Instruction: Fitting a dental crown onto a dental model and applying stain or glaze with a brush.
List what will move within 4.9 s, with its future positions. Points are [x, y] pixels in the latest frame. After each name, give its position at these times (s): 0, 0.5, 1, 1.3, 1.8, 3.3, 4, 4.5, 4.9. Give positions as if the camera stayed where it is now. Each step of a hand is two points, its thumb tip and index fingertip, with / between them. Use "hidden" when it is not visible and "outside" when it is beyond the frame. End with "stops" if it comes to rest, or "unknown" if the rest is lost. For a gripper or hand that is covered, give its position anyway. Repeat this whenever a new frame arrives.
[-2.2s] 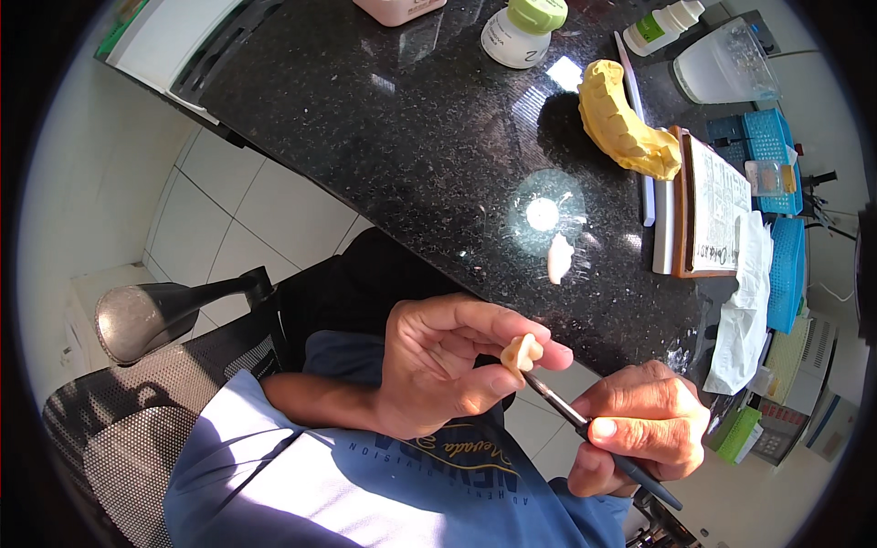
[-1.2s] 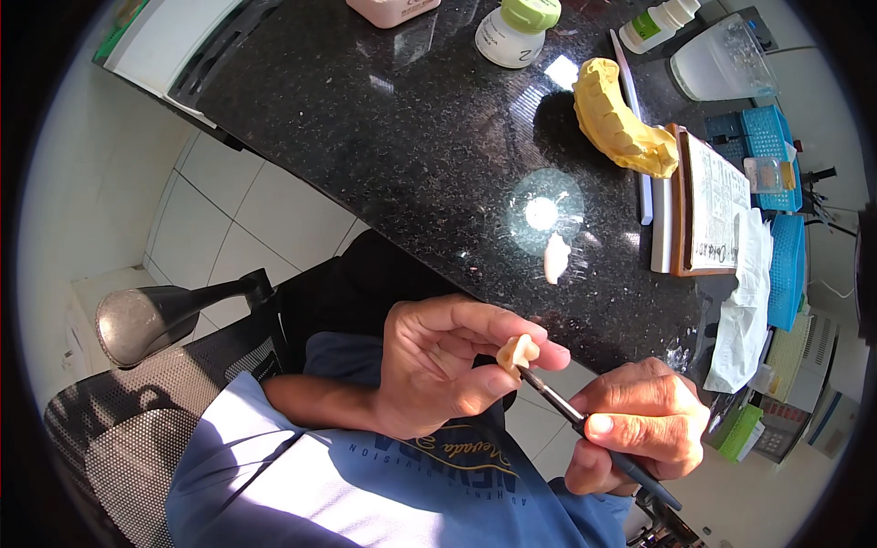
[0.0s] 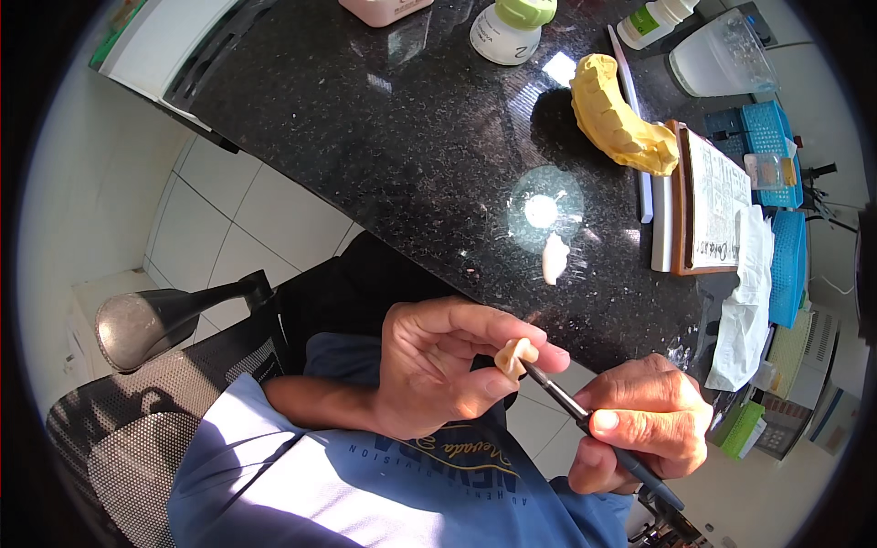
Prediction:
small ivory dental crown: [515, 358] [515, 359] [513, 357] [456, 383] [643, 429] [725, 371] [722, 366] [722, 368] [715, 383]
thin black-handled brush: [600, 434] [601, 434] [645, 437] [763, 434] [724, 321] [746, 457] [734, 465] stops
white paper tissue: [743, 301] [743, 301] [743, 301] [743, 301] [786, 309] [824, 385] [817, 371] [820, 368] [810, 365]
left hand: [505, 383]/[527, 332] [506, 386]/[528, 335] [502, 384]/[522, 332] [456, 412]/[467, 345] [620, 475]/[646, 376] [701, 379]/[708, 341] [706, 364]/[703, 346] [696, 378]/[713, 332] [697, 390]/[717, 348]
right hand: [585, 441]/[607, 409] [578, 443]/[603, 411] [610, 477]/[674, 430] [783, 399]/[789, 363] [692, 307]/[741, 272] [715, 395]/[770, 381] [706, 396]/[752, 391] [724, 405]/[777, 376] [710, 399]/[767, 394]

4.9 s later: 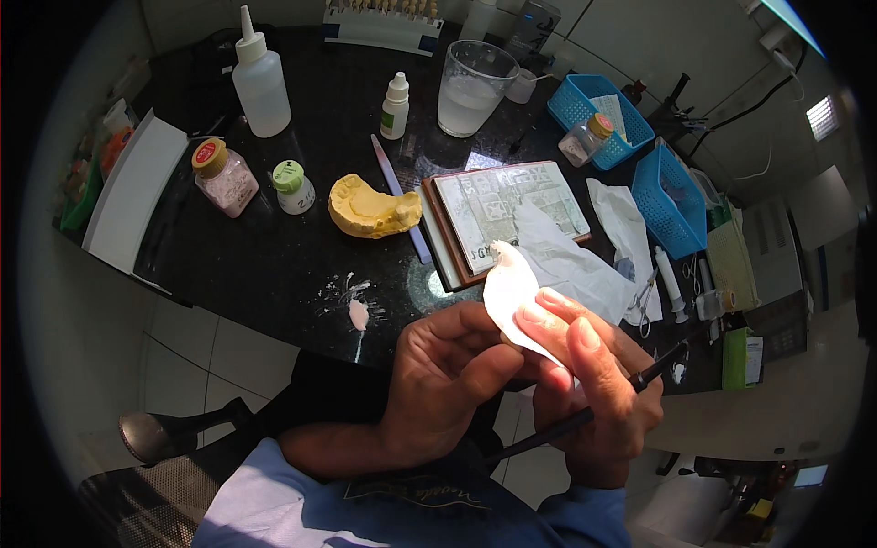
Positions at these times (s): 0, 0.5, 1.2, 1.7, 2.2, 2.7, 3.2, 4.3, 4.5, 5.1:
small ivory dental crown: [513, 342] [511, 360] [494, 375] [505, 359] [589, 240] [498, 215] [504, 221] stops
thin black-handled brush: [596, 408] [702, 304] [604, 383] [597, 370] [679, 295] [548, 238] [628, 238] [639, 430] [570, 409] [608, 394]
white paper tissue: [548, 274] [648, 236] [596, 245] [596, 245] [596, 245] [596, 245] [596, 245] [634, 306] [543, 289] [546, 325]
yellow dental arch model: [371, 210] [371, 210] [371, 210] [371, 210] [371, 210] [380, 209] [380, 216] [519, 351] [486, 354] [511, 374]
left hand: [503, 355]/[522, 315] [515, 379]/[511, 330] [508, 393]/[493, 353] [508, 387]/[504, 332] [342, 250]/[343, 192] [345, 231]/[351, 210] [357, 241]/[356, 215] [514, 377]/[507, 343] [504, 372]/[500, 340] [511, 393]/[516, 359]
right hand: [530, 358]/[558, 325] [722, 223]/[748, 186] [518, 370]/[509, 274] [515, 361]/[495, 265] [603, 238]/[587, 186] [513, 215]/[512, 195] [583, 194]/[608, 166] [614, 371]/[646, 352] [544, 380]/[553, 348] [558, 390]/[563, 367]

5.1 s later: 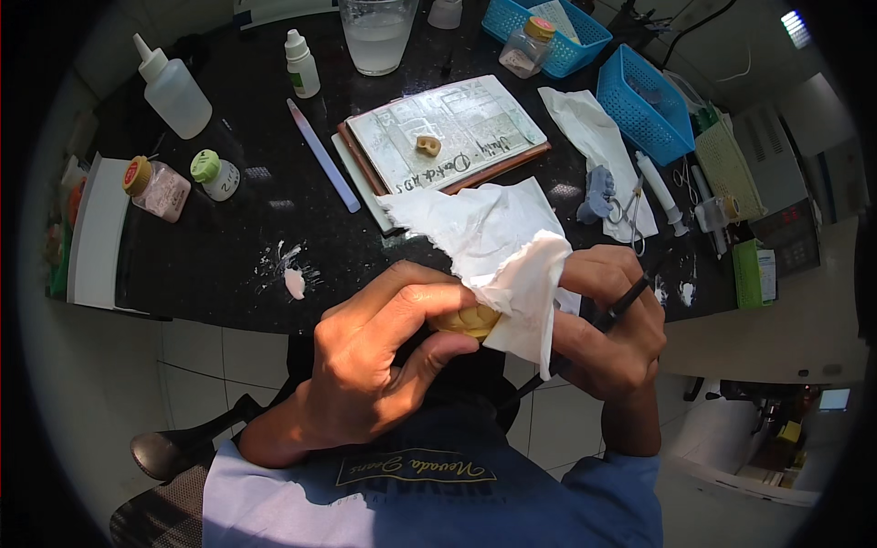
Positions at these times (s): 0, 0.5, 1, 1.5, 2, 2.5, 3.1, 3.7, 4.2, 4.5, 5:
thin black-handled brush: [596, 329] [653, 351] [599, 337] [616, 339] [718, 326] [734, 243] [564, 135] hidden hidden hidden [525, 90]
white paper tissue: [500, 253] [583, 212] [484, 270] [531, 235] [675, 162] [615, 132] stops
yellow dental arch model: [469, 319] [501, 314] [495, 355] [506, 291] [482, 244] [448, 235] [202, 245] [202, 245] [203, 247] [200, 228] [188, 217]
left hand: [474, 341]/[469, 300] [474, 358]/[473, 324] [484, 369]/[489, 337] [518, 349]/[471, 228] [499, 295]/[452, 168] [420, 260]/[438, 169] [161, 308]/[188, 196] [147, 297]/[202, 196] [164, 306]/[187, 191] [140, 278]/[202, 174] [138, 272]/[189, 167]
right hand: [536, 331]/[533, 302] [603, 299]/[623, 273] [555, 336]/[545, 319] [560, 331]/[565, 304] [708, 218]/[726, 203] [705, 119]/[708, 89] [576, 182]/[581, 124] [499, 142]/[472, 131] [492, 148]/[462, 138] [472, 155]/[454, 116] [462, 164]/[478, 150]

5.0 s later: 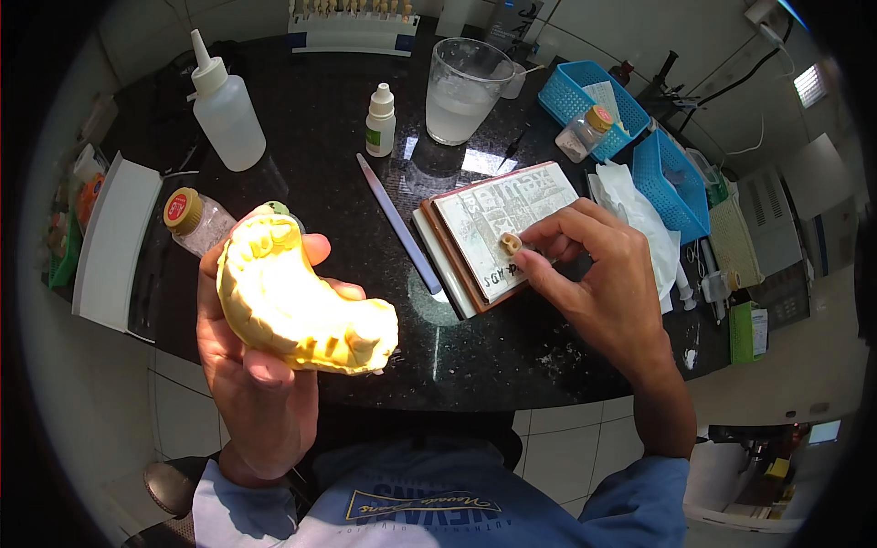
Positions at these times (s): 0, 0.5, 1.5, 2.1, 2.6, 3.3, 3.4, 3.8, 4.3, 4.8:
small ivory dental crown: [510, 244] [509, 238] [503, 247] [503, 247] [503, 247] [507, 245] [514, 243] [542, 233] [522, 242] [525, 236]
yellow dental arch model: [295, 306] [370, 182] hidden [429, 155] [422, 166] [431, 174] [437, 180] [460, 242] stops
left hand: [260, 383]/[255, 219] [319, 266]/[327, 70] unknown
right hand: [529, 257]/[542, 243] [523, 253]/[536, 243] [523, 268]/[531, 235] [524, 269]/[516, 182] [521, 266]/[535, 241] [522, 259]/[529, 241] [527, 257]/[533, 237] [542, 251]/[551, 231] [524, 260]/[535, 239] [529, 256]/[540, 235]

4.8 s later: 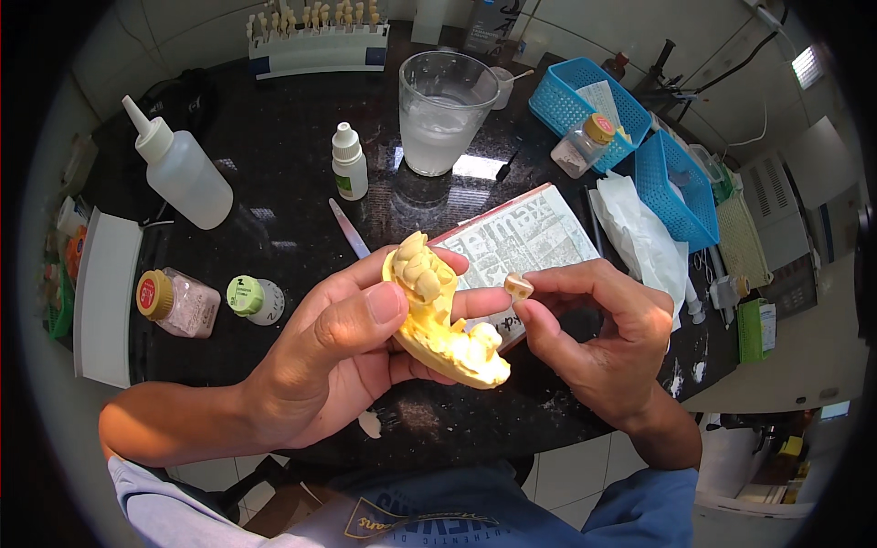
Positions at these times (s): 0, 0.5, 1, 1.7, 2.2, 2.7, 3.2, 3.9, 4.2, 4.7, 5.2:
small ivory dental crown: [518, 286] [513, 285] [518, 290] [547, 291] [523, 317] [520, 323] [518, 325] [513, 331] [511, 333] [507, 329] [505, 341]
yellow dental arch model: [440, 314] [436, 308] [443, 311] [462, 305] [467, 310] [469, 313] [471, 316] [472, 317] [473, 313] stops
left hand: [389, 262]/[457, 253] [382, 259]/[458, 251] [394, 262]/[462, 255] [448, 308]/[453, 257] [467, 329]/[447, 270] unknown
right hand: [524, 305]/[535, 282] [524, 303]/[525, 279] [537, 279]/[521, 279] [564, 279]/[531, 267] [542, 310]/[523, 294] [537, 319]/[523, 301] [536, 321]/[523, 302] [531, 330]/[526, 310] [532, 337]/[528, 311] [538, 324]/[525, 299] [512, 343]/[517, 328]

